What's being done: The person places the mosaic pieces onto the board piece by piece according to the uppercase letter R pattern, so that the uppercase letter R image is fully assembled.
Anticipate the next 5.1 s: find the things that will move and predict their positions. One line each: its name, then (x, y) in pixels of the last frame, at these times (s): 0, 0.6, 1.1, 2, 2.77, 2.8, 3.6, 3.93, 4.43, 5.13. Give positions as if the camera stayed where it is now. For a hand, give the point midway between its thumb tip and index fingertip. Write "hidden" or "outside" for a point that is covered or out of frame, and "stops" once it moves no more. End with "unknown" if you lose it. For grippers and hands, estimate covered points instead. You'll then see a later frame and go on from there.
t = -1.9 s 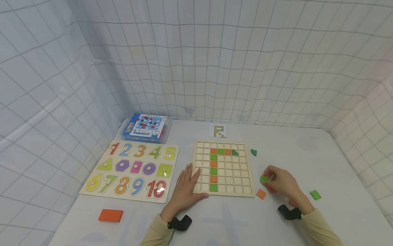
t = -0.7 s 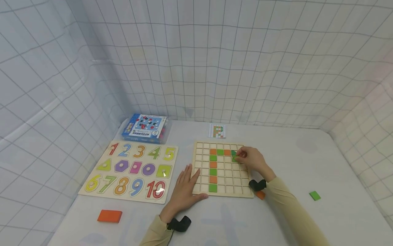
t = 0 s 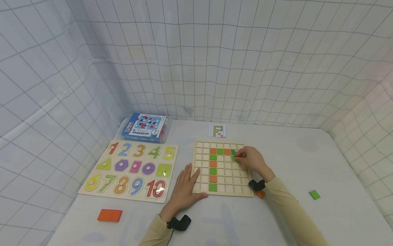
dark green quarter-circle tile: hidden hidden hidden (253, 153) (252, 151) (252, 151) (250, 152) (244, 155) (235, 163) (235, 165)
right hand: (228, 159) (228, 155) (238, 146) (246, 147) (247, 151) (247, 151) (245, 153) (238, 155) (228, 162) (226, 164)

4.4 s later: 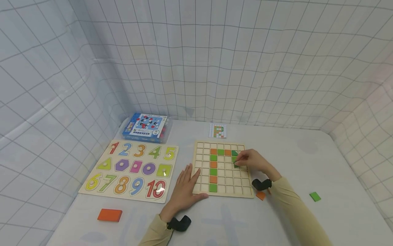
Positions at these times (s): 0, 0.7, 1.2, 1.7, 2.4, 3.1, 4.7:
right hand: (229, 163) (227, 165) (227, 164) (243, 161) (266, 174) (264, 180) (265, 191)

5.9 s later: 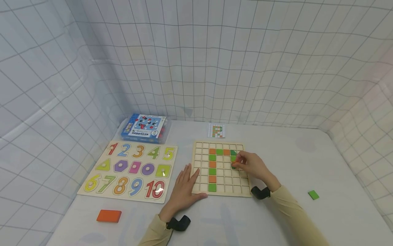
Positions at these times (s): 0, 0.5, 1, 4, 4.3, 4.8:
orange square tile: (235, 164) (227, 164) stops
right hand: (229, 165) (220, 164) (220, 166) (305, 190) (304, 191) (305, 194)

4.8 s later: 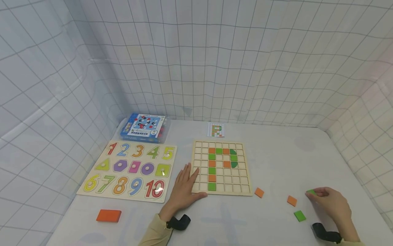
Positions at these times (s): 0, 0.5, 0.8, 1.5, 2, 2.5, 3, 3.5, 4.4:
light green square tile: (311, 192) (309, 191) (294, 178) (236, 158) (221, 162) stops
right hand: (304, 193) (301, 190) (287, 179) (229, 158) (215, 161) (213, 162) (212, 164) (213, 165) (243, 167)

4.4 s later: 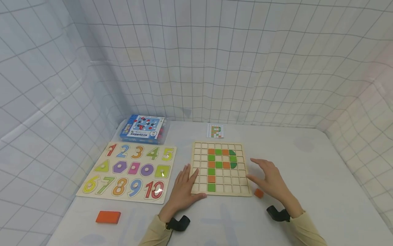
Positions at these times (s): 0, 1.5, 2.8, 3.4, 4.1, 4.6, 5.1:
orange square tile: (259, 193) (259, 193) (260, 192) (231, 174) (219, 171) stops
right hand: (242, 168) (250, 191) (251, 191) (225, 176) (212, 172) (213, 174) (215, 177)

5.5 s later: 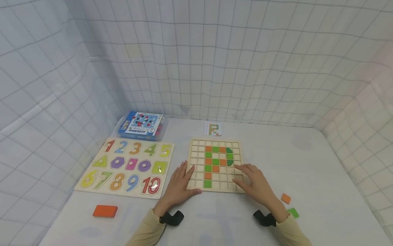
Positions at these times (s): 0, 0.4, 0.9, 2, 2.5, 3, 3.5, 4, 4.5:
light green square tile: (294, 213) hidden hidden (293, 213) (292, 211) (290, 210) (266, 179) (231, 169) (224, 176)
right hand: (227, 174) (257, 178) (277, 192) (283, 211) (283, 211) (283, 210) (259, 180) (225, 171) (218, 175)

